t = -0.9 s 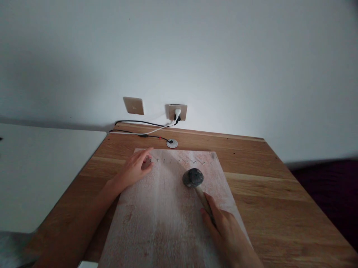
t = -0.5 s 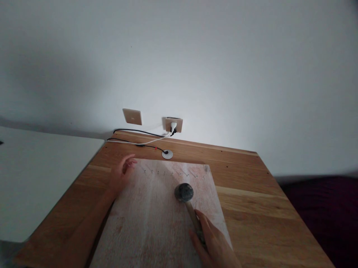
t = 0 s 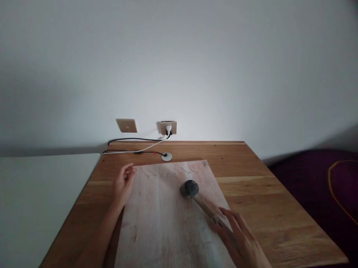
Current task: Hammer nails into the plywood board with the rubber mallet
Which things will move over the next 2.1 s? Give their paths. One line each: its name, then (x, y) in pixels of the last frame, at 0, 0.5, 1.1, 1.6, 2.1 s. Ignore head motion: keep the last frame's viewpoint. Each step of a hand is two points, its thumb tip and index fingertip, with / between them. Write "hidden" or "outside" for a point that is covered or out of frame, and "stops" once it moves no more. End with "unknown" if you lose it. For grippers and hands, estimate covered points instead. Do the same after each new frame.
rubber mallet: (202, 204) (205, 212) (200, 215) (187, 216) (187, 216)
plywood board: (173, 211) (169, 213) (174, 215) (175, 213) (199, 211)
left hand: (134, 169)/(132, 165) (130, 178)/(129, 172) (127, 217)/(125, 204) (127, 213)/(126, 200) (156, 214)/(154, 197)
right hand: (217, 226)/(215, 210) (199, 234)/(197, 221) (195, 214)/(198, 200) (211, 228)/(204, 223) (265, 239)/(260, 224)

